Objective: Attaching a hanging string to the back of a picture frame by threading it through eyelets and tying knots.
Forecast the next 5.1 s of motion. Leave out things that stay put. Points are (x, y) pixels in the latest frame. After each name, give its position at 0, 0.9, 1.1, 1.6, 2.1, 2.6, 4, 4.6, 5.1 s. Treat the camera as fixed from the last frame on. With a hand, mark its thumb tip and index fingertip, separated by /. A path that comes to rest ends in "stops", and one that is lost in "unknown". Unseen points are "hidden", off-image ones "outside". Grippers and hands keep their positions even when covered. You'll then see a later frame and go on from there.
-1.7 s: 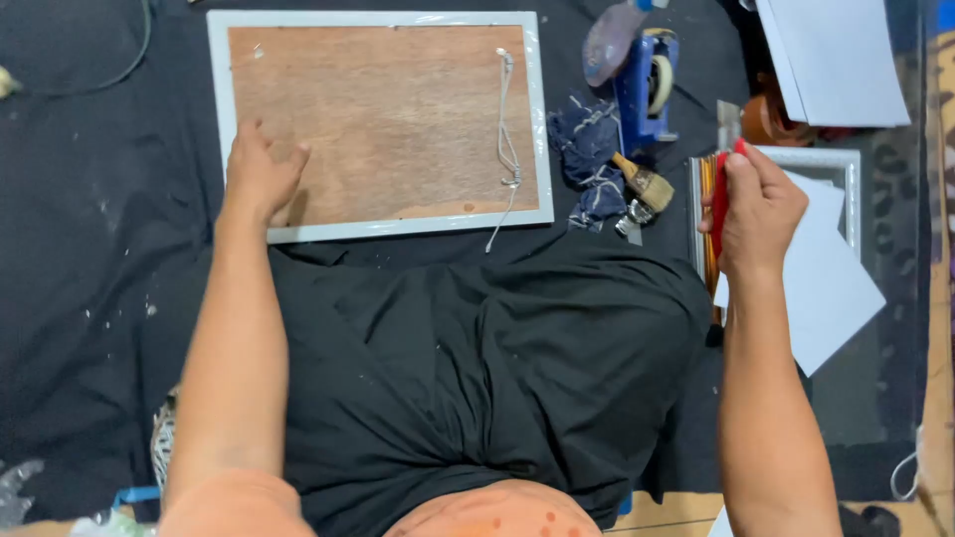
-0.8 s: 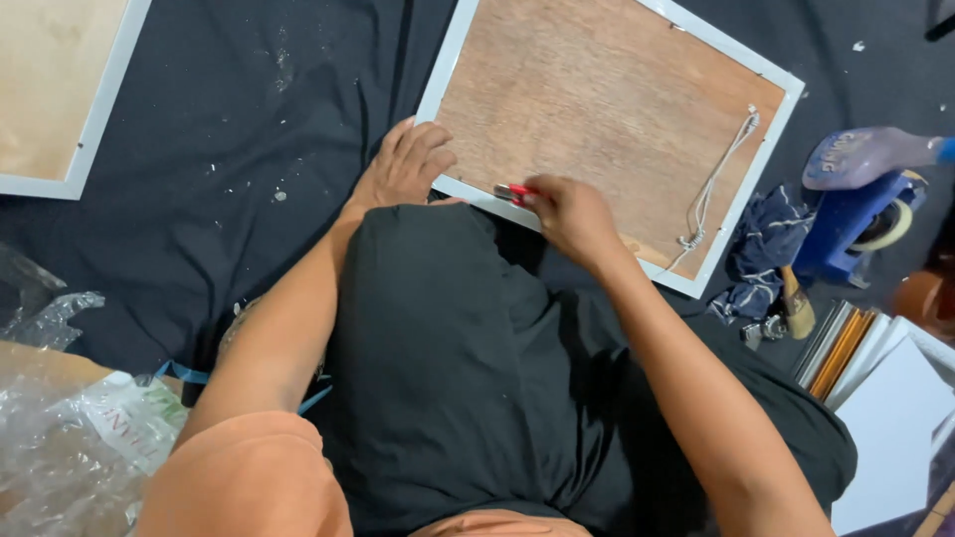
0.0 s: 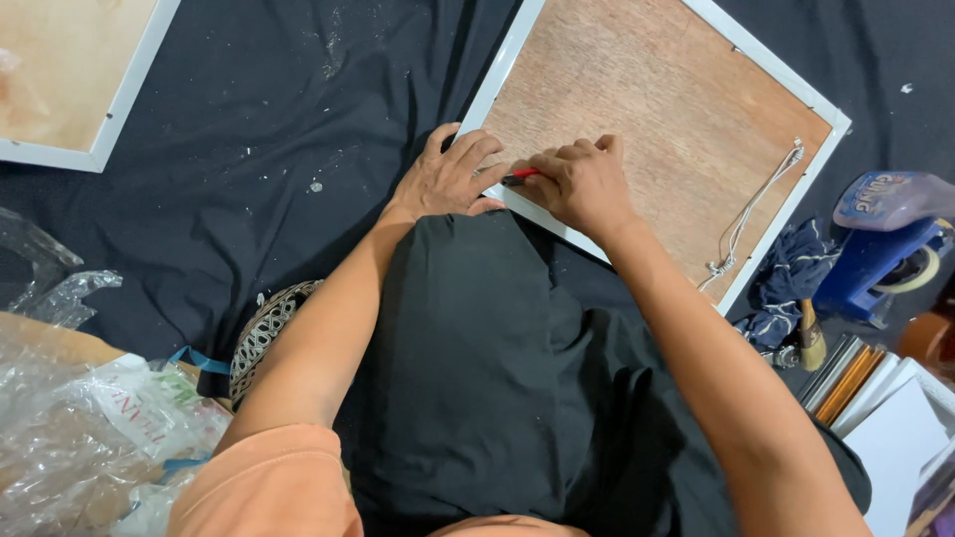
red utility knife: (525, 176) (565, 224) (555, 219) (614, 238) (619, 302) (646, 304) (646, 304) (646, 304) (604, 295)
left hand: (510, 204)/(504, 162) (513, 206)/(495, 173) (516, 206)/(494, 174) (527, 206)/(514, 169) (815, 96)/(833, 47) (703, 228)/(728, 168) (660, 266)/(722, 175) (639, 240)/(708, 185) (620, 238)/(692, 194)
right hand: (531, 178)/(533, 166) (546, 237)/(576, 194) (543, 236)/(573, 192) (603, 253)/(625, 211) (633, 320)/(631, 308) (726, 257)/(730, 269) (757, 253)/(752, 268) (757, 250)/(751, 270) (626, 306)/(628, 284)

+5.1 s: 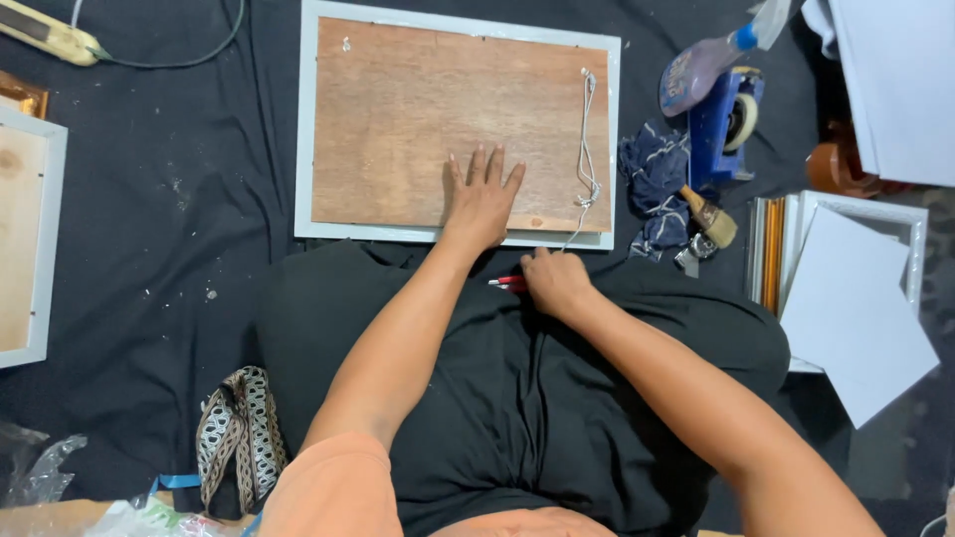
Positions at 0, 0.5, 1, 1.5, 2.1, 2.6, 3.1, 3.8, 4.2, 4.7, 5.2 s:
red utility knife: (516, 282) (549, 268) (480, 110) (474, 82) (481, 82) (473, 35) (476, 27) (656, 176) stops
left hand: (492, 232)/(519, 168) (491, 217)/(511, 180) (490, 213)/(507, 180) (496, 216)/(510, 172) (507, 226)/(508, 177) (507, 224)/(513, 175) (504, 221)/(516, 173) (496, 242)/(523, 169) stops
right hand: (539, 281)/(534, 262) (569, 270)/(562, 263) (480, 96)/(485, 106) (472, 74)/(477, 80) (478, 49)/(484, 79) (484, 51)/(483, 17) (492, 37)/(490, 17) (650, 200)/(667, 189) (600, 202)/(603, 204) (594, 216)/(597, 221) (597, 200)/(596, 204)

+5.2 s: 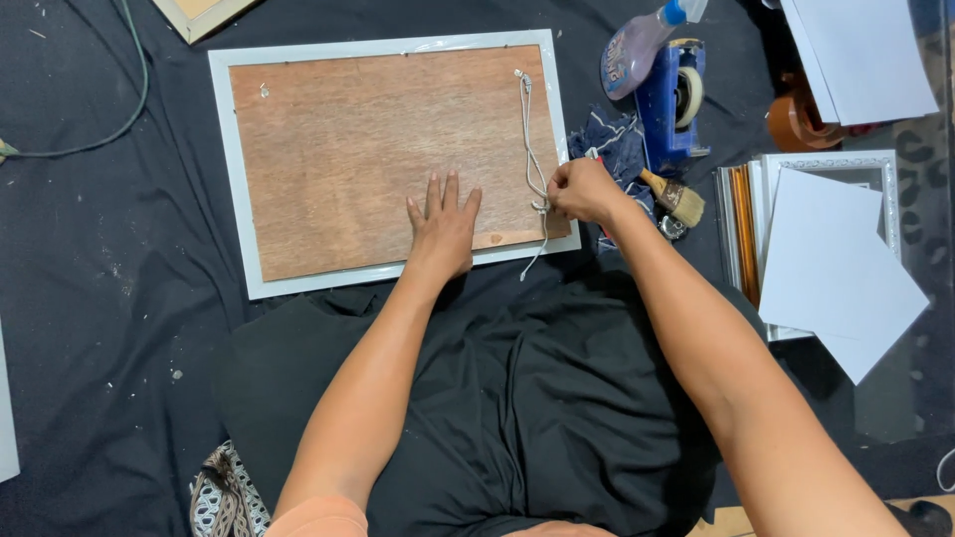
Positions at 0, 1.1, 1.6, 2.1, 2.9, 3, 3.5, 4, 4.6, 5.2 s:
left hand: (451, 259)/(474, 192) (542, 213)/(536, 212) (539, 224)/(534, 224) (540, 220)/(533, 218) (542, 221)/(534, 224) (540, 221)/(535, 219) (544, 226)/(535, 225) (542, 230)/(533, 229) stops
right hand: (552, 195)/(552, 198) (549, 194)/(548, 205) (545, 206)/(553, 210) (549, 200)/(559, 205) (557, 207)/(568, 219) (553, 208)/(561, 224) (557, 202)/(564, 218) (549, 207)/(558, 214) stops

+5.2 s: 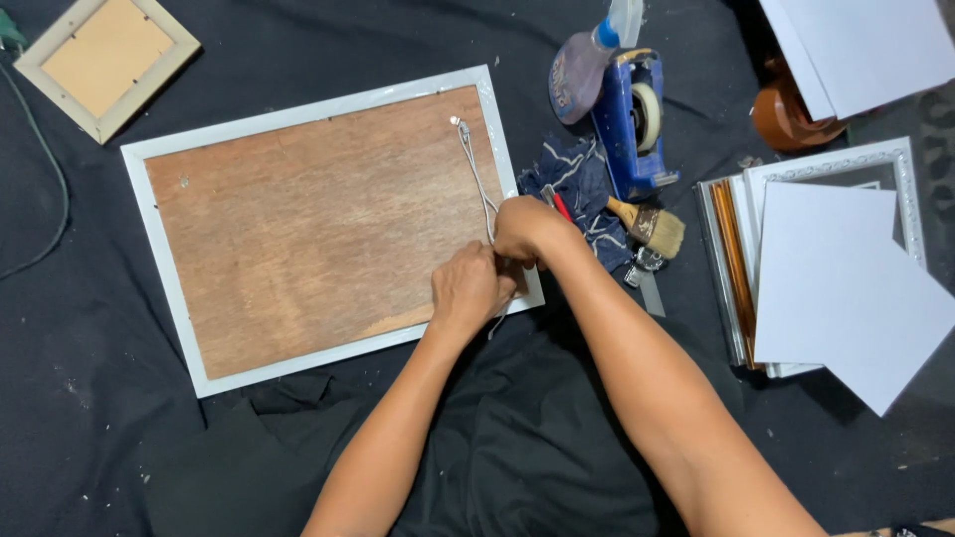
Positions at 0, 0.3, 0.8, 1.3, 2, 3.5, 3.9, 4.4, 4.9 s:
left hand: (501, 281)/(489, 269) (502, 276)/(490, 268) (495, 270)/(487, 271) (499, 274)/(489, 269) (480, 260)/(475, 254) (477, 257)/(479, 259) (472, 260)/(473, 263) (475, 258)/(477, 261) (475, 248)/(471, 253)
right hand: (507, 243)/(519, 251) (507, 252)/(522, 240) (505, 255)/(519, 245) (509, 241)/(522, 248) (502, 253)/(493, 251) (500, 260)/(495, 246) (497, 259)/(497, 242) (493, 253)/(497, 239) (486, 247)/(488, 244)

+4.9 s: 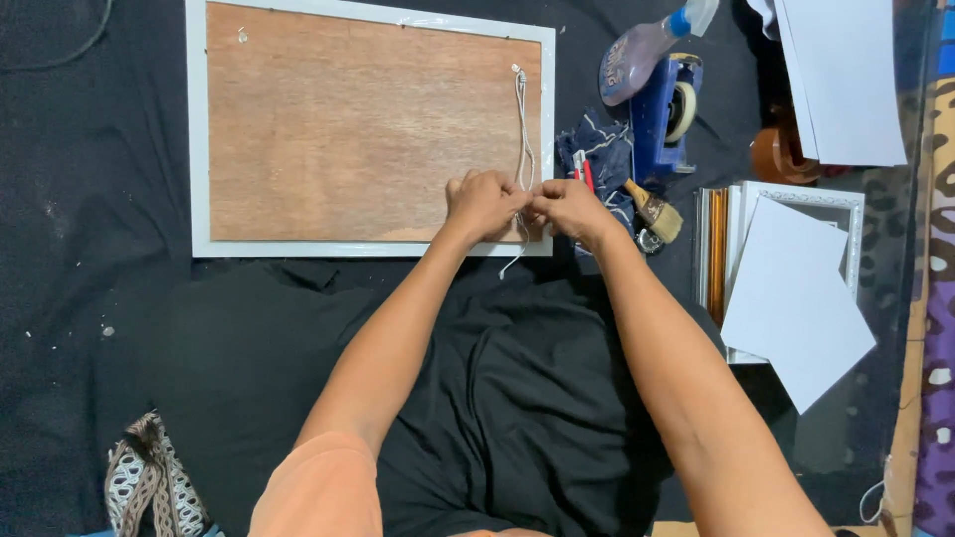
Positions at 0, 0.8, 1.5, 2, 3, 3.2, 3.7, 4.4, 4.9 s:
left hand: (525, 198)/(515, 205) (528, 197)/(524, 198) (530, 212)/(515, 218) (533, 217)/(524, 203) (538, 195)/(525, 207) (537, 180)/(534, 183) (540, 209)/(529, 188) (528, 192)/(521, 178) (537, 210)/(518, 161)
right hand: (530, 203)/(528, 204) (537, 200)/(532, 199) (543, 200)/(541, 209) (538, 191)/(546, 200) (554, 198)/(546, 199) (548, 191)/(545, 192) (548, 211)/(542, 207) (541, 190)/(541, 191) (552, 194)/(542, 184)

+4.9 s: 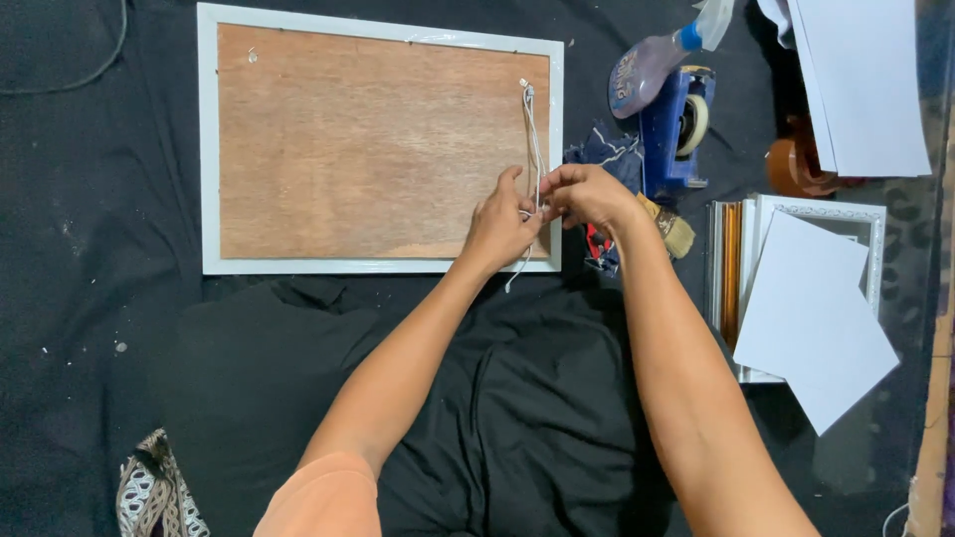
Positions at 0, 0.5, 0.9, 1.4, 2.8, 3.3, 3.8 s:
left hand: (537, 219)/(518, 171) (518, 207)/(517, 175) (523, 229)/(514, 215) (526, 199)/(529, 196) (522, 221)/(510, 222) (512, 222)/(514, 192) (528, 224)/(521, 222)
right hand: (552, 203)/(542, 193) (541, 208)/(545, 210) (561, 182)/(553, 181) (542, 217)/(536, 210) (540, 210)/(541, 212) (533, 198)/(535, 201) (543, 173)/(537, 163)

